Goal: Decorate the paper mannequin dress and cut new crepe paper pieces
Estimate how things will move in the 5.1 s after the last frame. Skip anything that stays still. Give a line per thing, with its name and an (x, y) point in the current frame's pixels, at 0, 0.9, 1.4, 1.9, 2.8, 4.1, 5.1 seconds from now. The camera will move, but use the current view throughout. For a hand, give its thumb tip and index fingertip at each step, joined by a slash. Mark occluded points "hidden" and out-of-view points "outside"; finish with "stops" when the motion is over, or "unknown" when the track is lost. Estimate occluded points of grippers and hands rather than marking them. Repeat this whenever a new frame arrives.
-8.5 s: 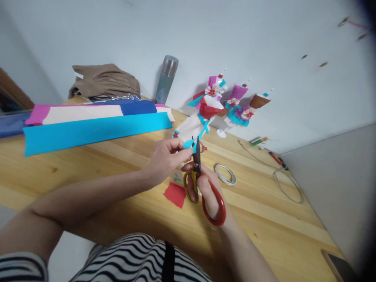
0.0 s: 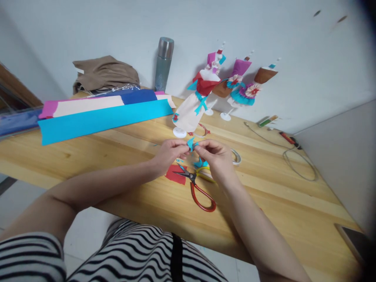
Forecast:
white tape roll: (234, 157) (234, 157) (234, 157) (234, 157) (233, 146) (261, 132) (265, 140)
small turquoise crepe paper cutout: (192, 144) (193, 157) (199, 154) (163, 163) stops
left hand: (192, 148)/(193, 151) (199, 163)/(194, 166) (187, 159)/(186, 165) (164, 106)/(159, 119) (207, 149)/(194, 159) (224, 137)/(223, 139) (228, 140)/(224, 143)
right hand: (192, 146)/(195, 149) (195, 156)/(187, 151) (199, 153)/(201, 153) unknown

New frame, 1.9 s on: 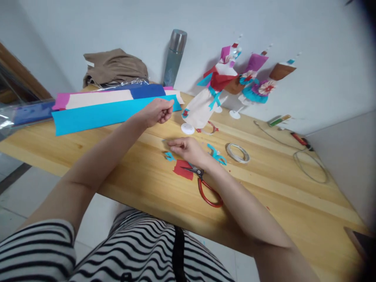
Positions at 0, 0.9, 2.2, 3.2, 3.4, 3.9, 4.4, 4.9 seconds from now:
white tape roll: (237, 153) (245, 143) (292, 127) (295, 135) (298, 136) (290, 134) (258, 126) (249, 125)
left hand: (176, 100)/(170, 113) (222, 143)/(207, 154) (241, 132)/(240, 133) (246, 135)/(242, 137) (247, 132)/(242, 139) (240, 131)/(237, 137) (247, 122)/(263, 122) (234, 121)/(244, 124)

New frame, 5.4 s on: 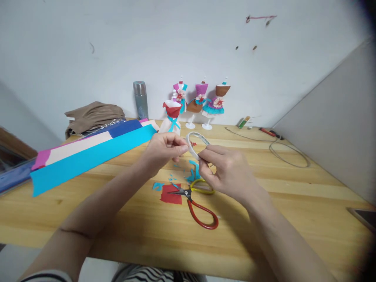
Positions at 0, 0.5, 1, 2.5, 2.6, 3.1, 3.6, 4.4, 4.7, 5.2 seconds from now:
scissors with red and yellow handles: (192, 197) (192, 197) (192, 197) (196, 191) (201, 187) (233, 233) (228, 185) (217, 210) (216, 197) (208, 185)
white tape roll: (199, 148) (204, 152) (201, 156) (202, 151) (201, 150) (198, 146) (199, 145) stops
left hand: (190, 148)/(186, 149) (189, 149)/(189, 149) (188, 160)/(190, 162) (194, 151)/(191, 154) (193, 149)/(190, 153) (191, 148)/(187, 151) (190, 148)/(189, 152) (185, 140)/(184, 145) (184, 139)/(182, 146) (189, 146)/(186, 151)
right hand: (203, 161)/(203, 169) (210, 162)/(213, 170) (207, 166)/(213, 173) (216, 208)/(217, 206) (224, 202)/(225, 201) (260, 230)/(255, 223) (250, 216)/(228, 191) (231, 215)/(184, 190) (241, 193)/(186, 185) (221, 175)/(182, 177)

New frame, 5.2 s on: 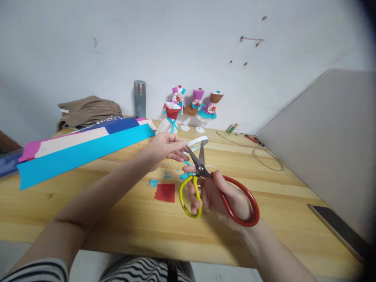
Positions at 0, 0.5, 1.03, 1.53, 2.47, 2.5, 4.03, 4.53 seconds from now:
scissors with red and yellow handles: (204, 178) (203, 179) (205, 173) (205, 174) (198, 176) (197, 176) (212, 199) (229, 193)
white tape roll: (197, 143) (196, 143) (203, 145) (205, 143) (198, 144) stops
left hand: (186, 145)/(185, 150) (187, 145)/(185, 149) (191, 149)/(188, 154) (192, 150)/(189, 156) (190, 150)/(187, 154) (190, 150)/(187, 154) (186, 152)/(187, 159) (188, 150)/(187, 154)
right hand: (215, 170)/(180, 172) (215, 174)/(182, 173) (214, 165)/(185, 166) (213, 167)/(192, 174) (193, 170)/(179, 167) (193, 171)/(180, 167) (230, 194)/(198, 196) (216, 190)/(219, 177)

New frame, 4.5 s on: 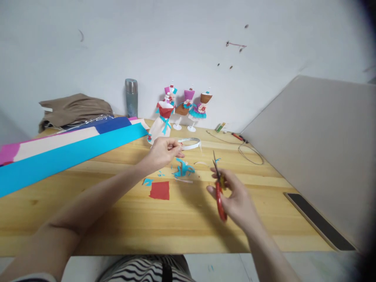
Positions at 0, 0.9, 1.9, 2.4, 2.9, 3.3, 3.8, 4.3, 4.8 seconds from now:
scissors with red and yellow handles: (220, 186) (203, 186) stops
white tape roll: (189, 143) (203, 160) hidden hidden hidden (206, 159) stops
small piece of double-sided tape: hidden (187, 155) (190, 159) (191, 161) (190, 143) (169, 141) (161, 148) stops
left hand: (181, 148)/(181, 152) (190, 157)/(181, 160) (192, 162)/(186, 165) (188, 161)/(186, 168) (180, 163)/(171, 171) (157, 154)/(155, 154) (160, 150)/(160, 147) (160, 147)/(159, 143) (161, 146)/(160, 143)
right hand: (208, 185)/(210, 172) (211, 167)/(210, 164) (190, 160)/(195, 165) (191, 161)/(195, 166) (192, 143)/(196, 150) (168, 141)/(173, 150) (163, 145)/(164, 150) stops

